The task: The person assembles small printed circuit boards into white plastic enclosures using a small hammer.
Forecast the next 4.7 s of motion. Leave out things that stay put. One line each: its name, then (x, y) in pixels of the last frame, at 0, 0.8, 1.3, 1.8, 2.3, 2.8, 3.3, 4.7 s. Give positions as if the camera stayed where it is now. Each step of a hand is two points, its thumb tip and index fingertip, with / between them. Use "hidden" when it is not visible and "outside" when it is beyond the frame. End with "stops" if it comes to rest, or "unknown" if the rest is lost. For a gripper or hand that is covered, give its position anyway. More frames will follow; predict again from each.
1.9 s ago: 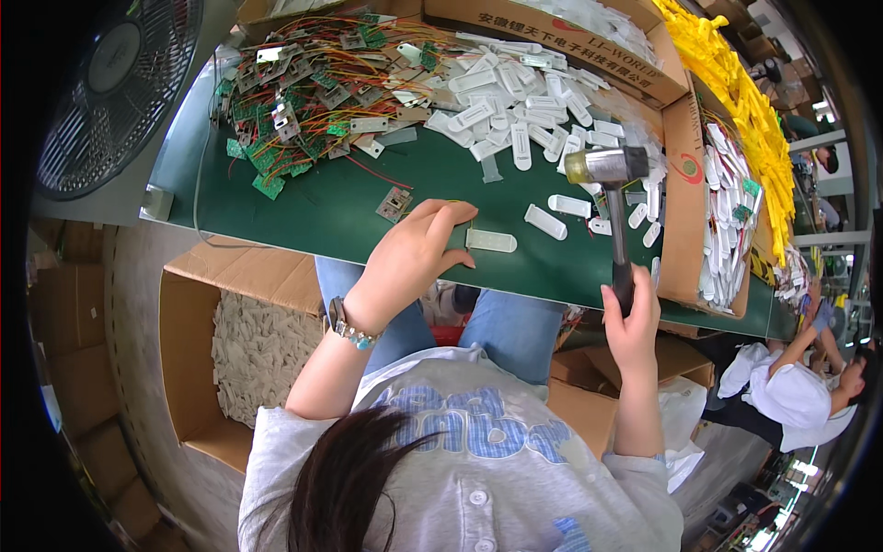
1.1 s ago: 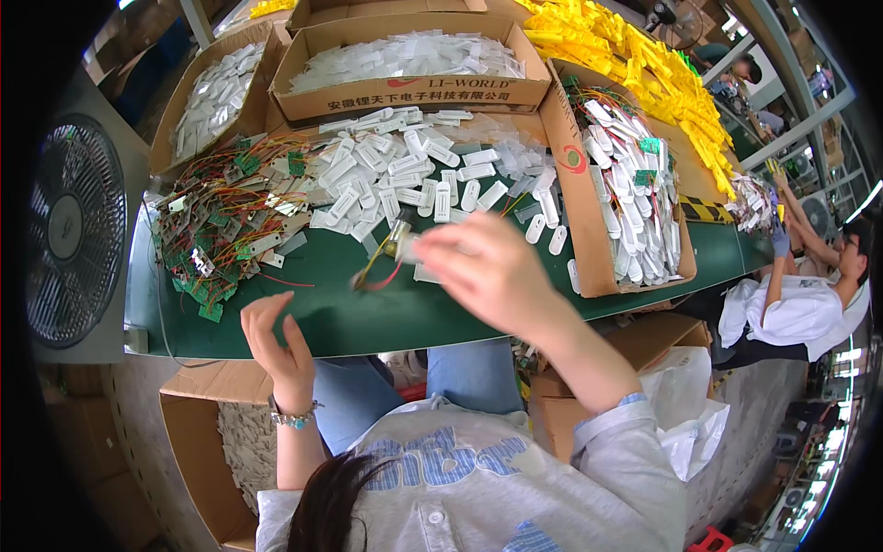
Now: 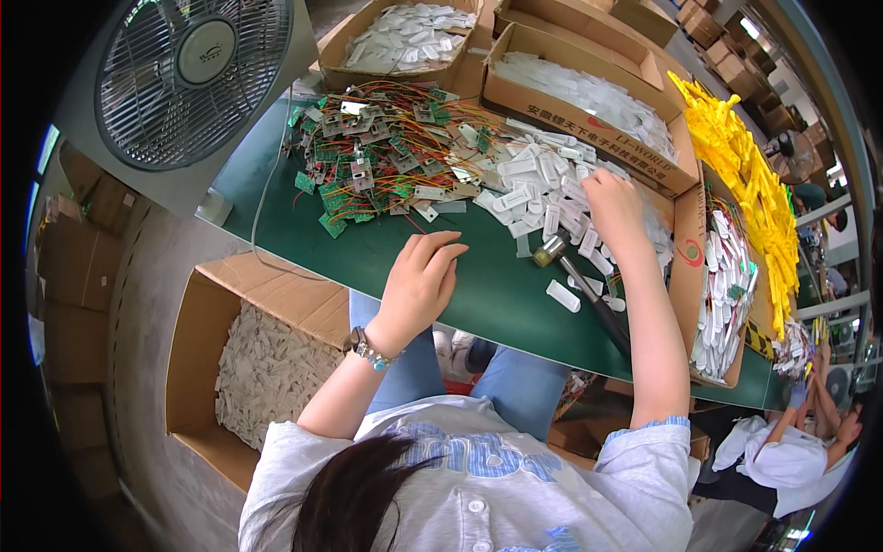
white plastic enclosure: (585, 177) (524, 290) (519, 291) (519, 292) (521, 313) stops
green circuit board with wires and LED strip: hidden hidden hidden (520, 134) (437, 240) (421, 257) (429, 265) (441, 254)
left hand: (451, 264)/(461, 247) (489, 142)/(497, 137) (496, 72)/(496, 69) outside (503, 306)/(513, 299) (499, 305)/(502, 299) (481, 320)/(497, 309) (488, 320)/(514, 296)
right hand: (591, 198)/(586, 194) (532, 312)/(526, 300) (524, 318)/(520, 305) (527, 320)/(525, 309) (524, 328)/(538, 300) (526, 335)/(518, 314) (517, 336)/(516, 314) (525, 334)/(517, 316)

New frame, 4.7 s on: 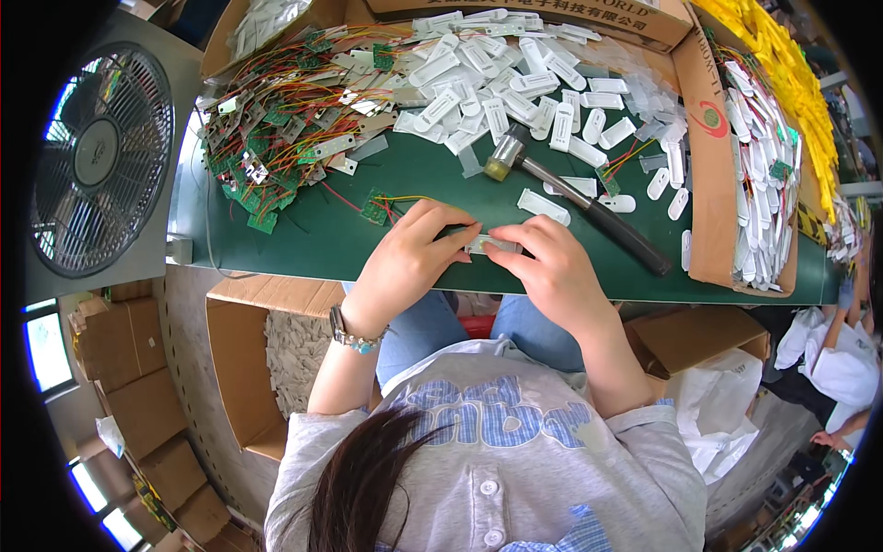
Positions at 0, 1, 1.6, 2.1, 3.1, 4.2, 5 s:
small hammer with black handle: (574, 196) (574, 196) (574, 196) (574, 196) (576, 185) (661, 287) (534, 219)
translucent plastic cover: hidden (467, 132) (501, 220) (483, 246) stops
left hand: (461, 261)/(480, 225) (464, 261)/(475, 234) (462, 264)/(462, 225) (462, 265)/(461, 227) (462, 259)/(464, 240) (466, 259)/(458, 224) (458, 262)/(456, 240)
right hand: (509, 267)/(492, 248) (485, 147)/(473, 141) (530, 237)/(511, 217) (502, 263)/(486, 247) (601, 213)/(615, 197) (621, 346)/(633, 321) (531, 257)/(525, 225)

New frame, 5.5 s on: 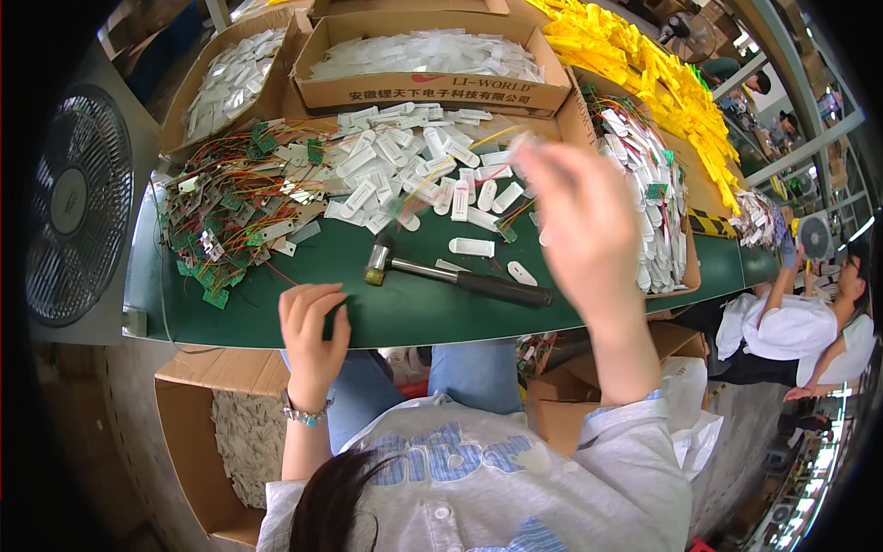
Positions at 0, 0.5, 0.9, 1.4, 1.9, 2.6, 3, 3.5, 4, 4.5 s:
white plastic enclosure: hidden hidden (479, 144) (423, 293) (417, 299) (419, 297) (421, 300) (421, 305) stops
green circuit board with wires and LED strip: hidden hidden hidden hidden hidden (366, 292) (302, 304) (300, 302) (301, 304) (308, 309)
left hand: (337, 308)/(338, 295) (365, 301)/(367, 288) (371, 299)/(372, 285) (334, 193)/(336, 181) (339, 113)/(341, 108) (340, 304)/(352, 286) (382, 293)/(380, 287) (378, 299)/(375, 295) (383, 317)/(380, 309) (388, 329)/(389, 319)
right hand: (536, 183)/(520, 149) (587, 155)/(587, 145) (483, 161)/(481, 146) (446, 314)/(431, 297) (443, 318)/(427, 303) (441, 313)/(430, 300) (444, 314)/(436, 304) (440, 314)/(432, 278) (444, 324)/(417, 307) (435, 326)/(418, 307)

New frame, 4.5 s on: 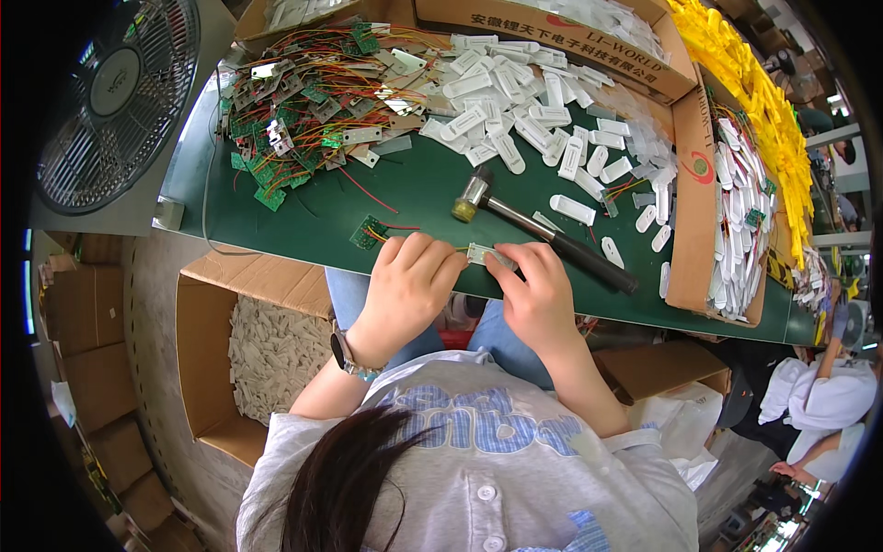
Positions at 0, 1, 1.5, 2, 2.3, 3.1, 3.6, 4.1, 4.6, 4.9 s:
small hammer with black handle: (541, 230) (541, 230) (541, 230) (541, 230) (541, 230) (541, 230) (541, 230) (545, 233) (618, 241) (621, 319)
green circuit board with wires and LED strip: (368, 233) (377, 236) (380, 234) (385, 233) (387, 235) (382, 235) (382, 237) (384, 232) stops
translucent plastic cover: hidden hidden hidden (638, 131) (637, 136) (489, 259) (494, 261) stops
left hand: (453, 272)/(457, 262) (455, 271)/(474, 239) (456, 272)/(478, 245) (467, 271)/(483, 246) (466, 274)/(481, 249) (466, 275)/(477, 232) (465, 281)/(471, 255) (467, 273)/(470, 256) stops
right hand: (502, 281)/(491, 256) (501, 279)/(488, 259) (501, 281)/(487, 260) (638, 135)/(643, 126) (637, 137)/(638, 131) (513, 278)/(495, 256) (497, 281)/(488, 262) (587, 269)/(596, 243) (588, 318)/(599, 298) (609, 350)/(621, 338)

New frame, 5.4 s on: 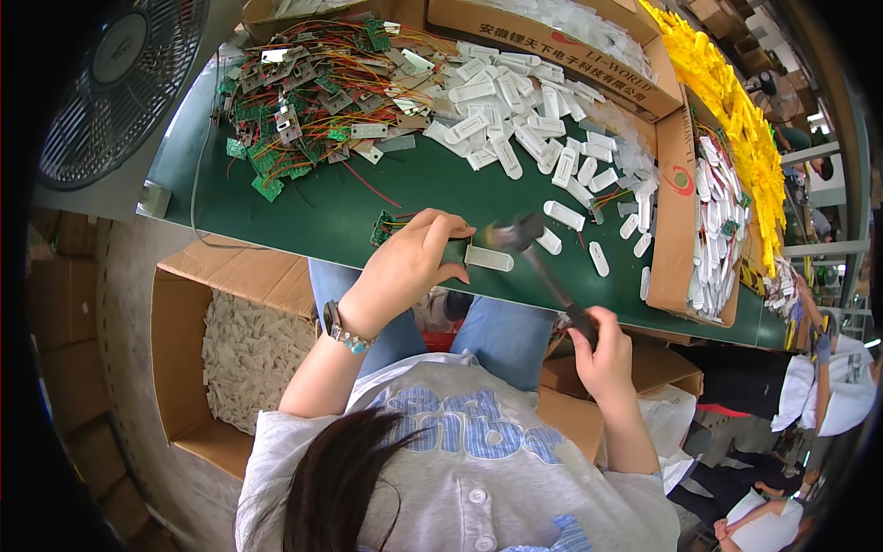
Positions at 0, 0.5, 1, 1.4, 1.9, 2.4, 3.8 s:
small hammer with black handle: (546, 276) (557, 238) stops
white plastic enclosure: (488, 258) (469, 257) (561, 271) (798, 193) hidden hidden hidden
green circuit board with wires and LED strip: (385, 229) (368, 228) (533, 280) hidden hidden hidden hidden
translucent plastic cover: (488, 258) (469, 257) (561, 271) (798, 193) hidden hidden hidden
white plastic enclosure: hidden hidden hidden hidden hidden (574, 89) (484, 246)
left hand: (465, 276)/(458, 227) (433, 263)/(449, 244) (353, 206)/(363, 186) (380, 205)/(387, 175) unknown
right hand: (570, 328)/(587, 311) (532, 268)/(540, 243) (549, 300)/(544, 264) (795, 208)/(801, 189) (609, 139)/(610, 135) (571, 86)/(576, 84) (489, 260)/(492, 249)

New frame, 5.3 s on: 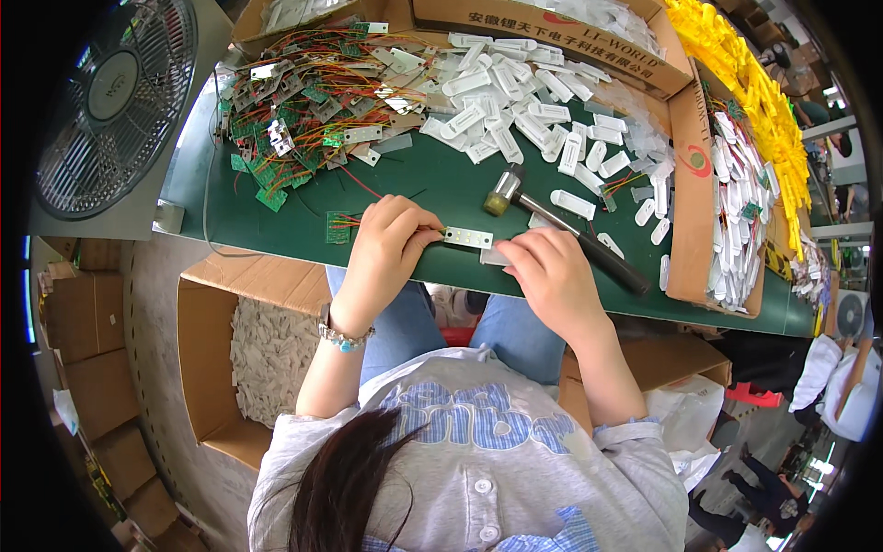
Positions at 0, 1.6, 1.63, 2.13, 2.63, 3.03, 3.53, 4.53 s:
white plastic enclosure: (498, 257) (499, 257) (500, 257) (496, 259) (493, 259) (491, 259) (489, 260) (480, 244)
green circuit board with wires and LED strip: (339, 228) (366, 247) (367, 247) (369, 248) (369, 255) (368, 253) (364, 245) (604, 355)
left hand: (432, 231)/(430, 227) (458, 259)/(465, 251) (458, 259)/(465, 251) (459, 273)/(467, 262) (458, 283)/(463, 272) (457, 270)/(467, 249) (454, 255)/(453, 227) (596, 362)/(624, 339)
right hand: (511, 273)/(501, 251) (512, 279)/(492, 253) (512, 279)/(492, 254) (506, 280)/(493, 258) (503, 281)/(492, 257) (503, 278)/(491, 258) (500, 280)/(489, 260) (561, 364)/(557, 355)

